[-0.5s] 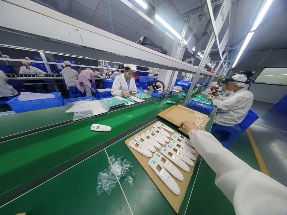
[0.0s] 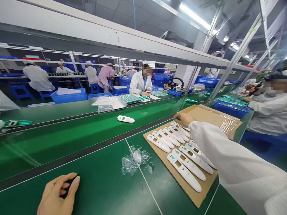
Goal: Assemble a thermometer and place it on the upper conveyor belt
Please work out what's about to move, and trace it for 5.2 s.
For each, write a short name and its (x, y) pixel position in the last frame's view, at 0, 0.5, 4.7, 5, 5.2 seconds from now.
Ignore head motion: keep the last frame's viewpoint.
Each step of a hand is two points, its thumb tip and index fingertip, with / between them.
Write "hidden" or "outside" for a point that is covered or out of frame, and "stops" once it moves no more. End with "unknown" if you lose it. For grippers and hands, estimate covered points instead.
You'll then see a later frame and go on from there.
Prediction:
right hand: (173, 120)/(174, 119) (122, 163)/(124, 162) unknown

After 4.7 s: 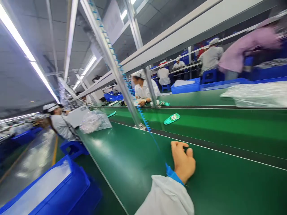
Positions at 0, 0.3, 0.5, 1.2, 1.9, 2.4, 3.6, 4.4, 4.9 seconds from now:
green thermometer body with circuit board: (172, 119) (172, 119) (175, 119) (259, 191) (216, 148) (239, 163) (259, 179) (222, 154) hidden
white thermometer front cover: hidden hidden hidden hidden hidden outside (283, 181) (267, 158) (212, 119)
left hand: (190, 151)/(190, 147) (173, 129)/(174, 130) (175, 120)/(171, 119) (260, 184)/(263, 198) (231, 158)/(223, 154) (234, 159)/(243, 164) (268, 192)/(263, 185) (239, 165)/(223, 155) (196, 120)/(190, 118)

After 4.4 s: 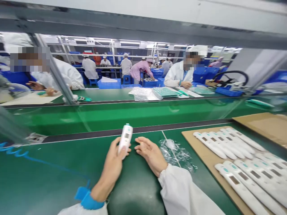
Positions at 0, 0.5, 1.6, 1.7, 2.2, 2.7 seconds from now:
white thermometer front cover: (125, 139) (113, 113) (123, 113) stops
left hand: (127, 144)/(123, 140) (110, 116)/(105, 115) (105, 131)/(101, 129) stops
right hand: (140, 144)/(138, 139) (138, 148)/(139, 140) stops

